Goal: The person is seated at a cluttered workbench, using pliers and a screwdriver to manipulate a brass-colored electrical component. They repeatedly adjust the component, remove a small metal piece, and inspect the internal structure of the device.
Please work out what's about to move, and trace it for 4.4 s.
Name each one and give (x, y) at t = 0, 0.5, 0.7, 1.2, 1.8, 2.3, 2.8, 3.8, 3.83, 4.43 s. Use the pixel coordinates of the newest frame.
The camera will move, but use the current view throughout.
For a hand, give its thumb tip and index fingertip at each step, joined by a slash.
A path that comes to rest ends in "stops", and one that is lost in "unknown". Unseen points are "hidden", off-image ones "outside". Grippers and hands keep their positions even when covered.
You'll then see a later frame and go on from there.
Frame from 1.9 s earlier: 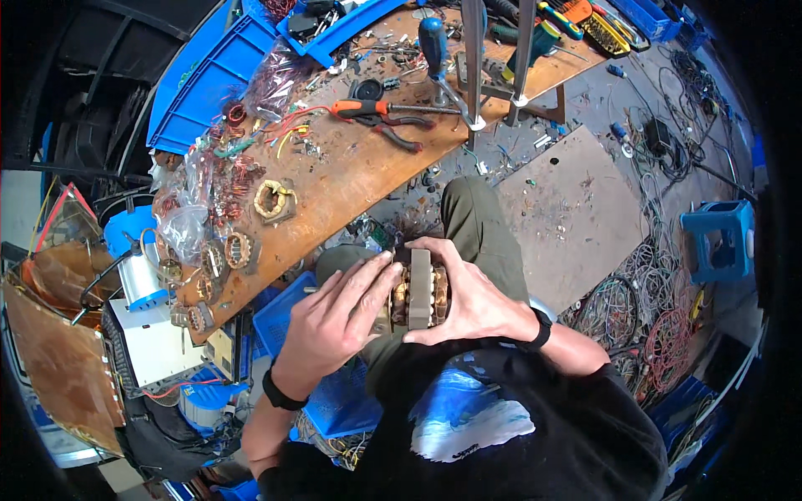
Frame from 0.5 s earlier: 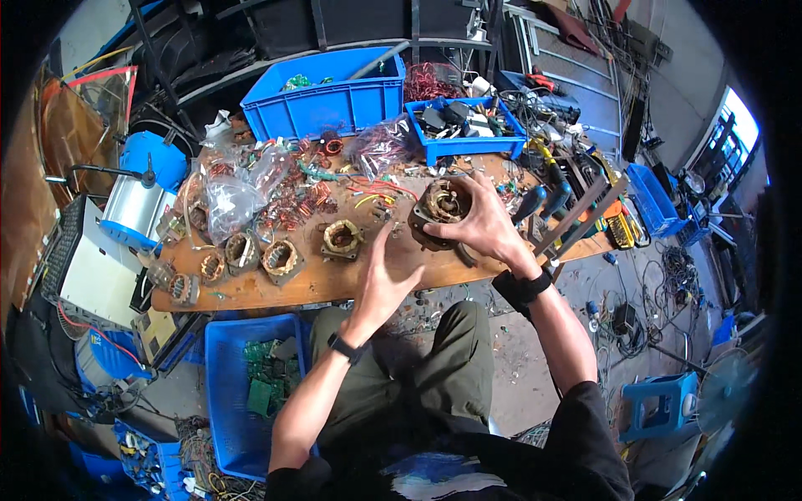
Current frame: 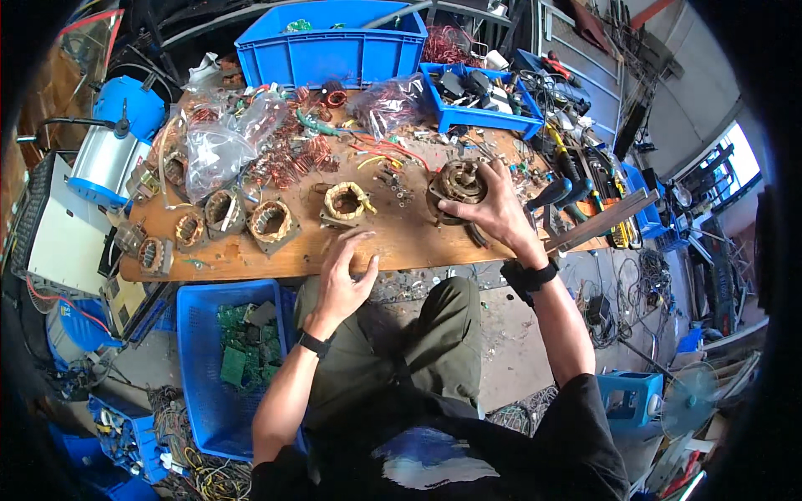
brass-colored motor assembly with shaft: (457, 189) (462, 190) (469, 190) (472, 197) (493, 193) (488, 195) (495, 196) (468, 190) (463, 197) (470, 201)
right hand: (445, 210)/(470, 163) (447, 203)/(469, 164) (456, 207)/(478, 174) (459, 212)/(481, 175) (490, 195)/(502, 171) (483, 202)/(502, 169) (488, 204)/(508, 174) (459, 198)/(483, 159) (456, 204)/(480, 164) (465, 212)/(481, 173)

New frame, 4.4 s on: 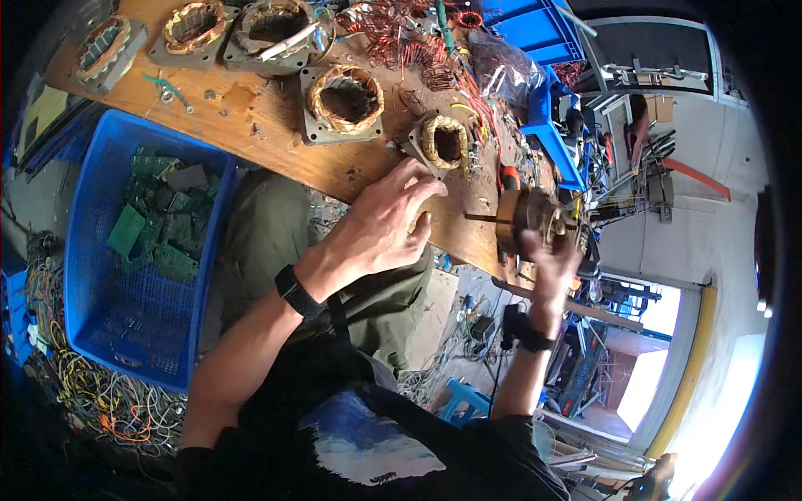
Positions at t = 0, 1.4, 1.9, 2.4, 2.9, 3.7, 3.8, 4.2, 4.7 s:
brass-colored motor assembly with shaft: (529, 224) (524, 215) (523, 216) (546, 219) (543, 222) (521, 260) (520, 268) (470, 324) (460, 349)
left hand: (425, 217)/(442, 190) (425, 214)/(443, 186) (422, 214)/(441, 184) (420, 213)/(439, 181) (420, 212)/(440, 180) (418, 205)/(435, 180) (417, 204)/(433, 181) (460, 379)/(502, 318) (454, 371)/(489, 329)
right hand: (524, 233)/(550, 207) (521, 222)/(539, 201) (524, 227)/(551, 202) (537, 224)/(564, 195) (549, 230)/(569, 203) (561, 266)/(534, 238) (559, 271)/(530, 241) (501, 323)/(472, 301) (467, 346)/(451, 331)

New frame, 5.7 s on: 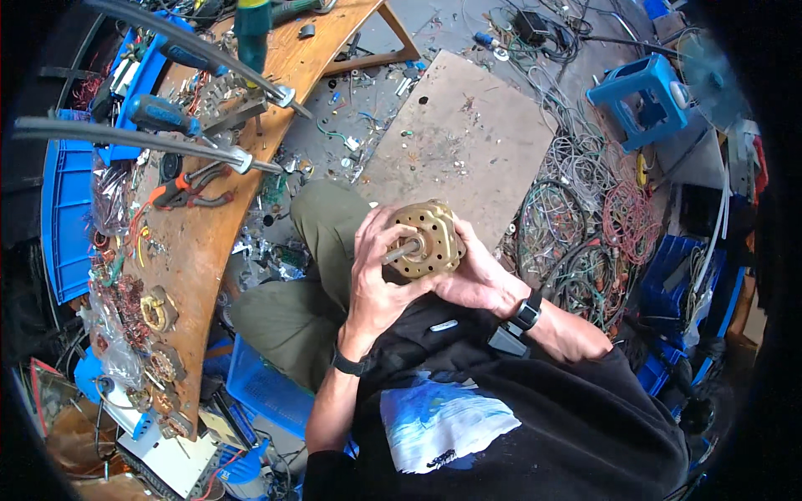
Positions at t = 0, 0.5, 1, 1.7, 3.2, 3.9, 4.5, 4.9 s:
left hand: (436, 273)/(408, 230) (404, 254)/(397, 238) (409, 256)/(397, 237) (424, 261)/(409, 246) (439, 245)/(429, 217) (403, 256)/(396, 237) (390, 268)/(381, 250) (380, 287)/(369, 273)

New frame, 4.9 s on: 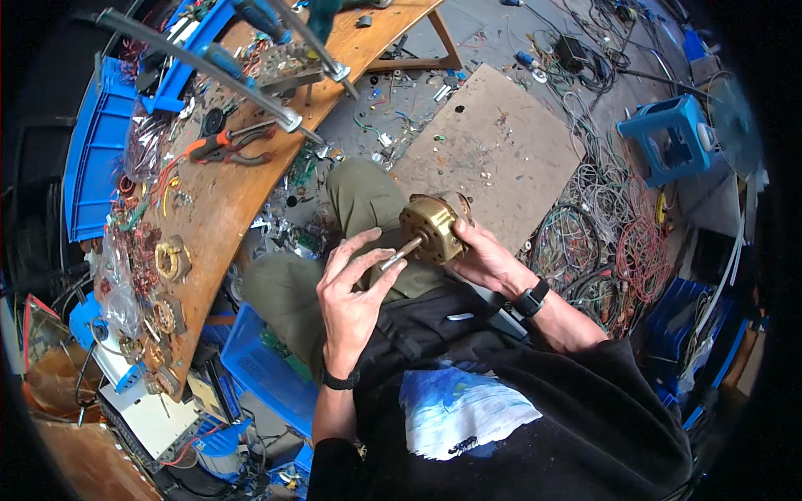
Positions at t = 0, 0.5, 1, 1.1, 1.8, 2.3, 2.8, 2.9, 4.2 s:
brass-colored motor assembly with shaft: (432, 229) (440, 225) (516, 169) (529, 166) (589, 190) (578, 157) (565, 152) (563, 153) (547, 164)
left hand: (397, 266)/(388, 251) (386, 284)/(377, 264) (257, 332)/(245, 320) (253, 335)/(242, 323) (528, 125)/(535, 104) (544, 76)/(543, 73) (517, 77)/(519, 69) (507, 74)/(509, 67) (499, 81)/(510, 72)
right hand: (456, 220)/(427, 212) (464, 219)/(434, 205) (503, 176)/(511, 156) (517, 167)/(523, 157) (579, 179)/(589, 183) (563, 160)/(589, 153) (551, 159)/(576, 145) (549, 161)/(574, 143) (537, 167)/(558, 159)

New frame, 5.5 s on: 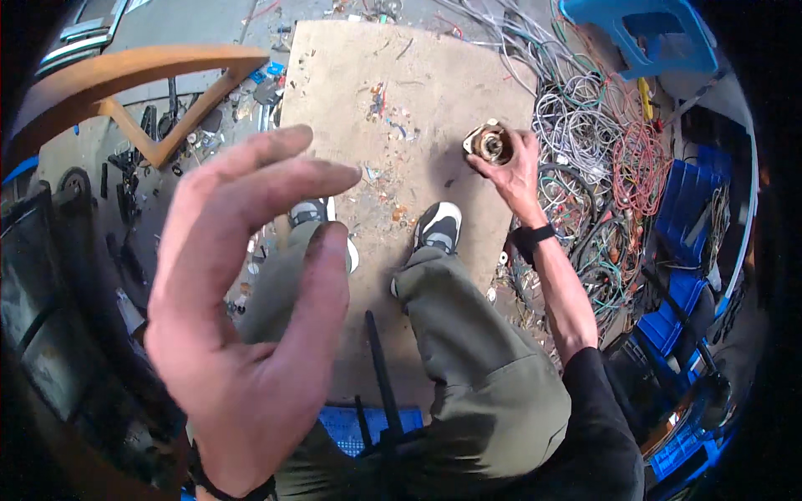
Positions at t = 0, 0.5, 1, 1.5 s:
left hand: (293, 250)/(308, 180) (288, 240)/(302, 179) (300, 242)/(313, 181) (301, 232)/(310, 172)

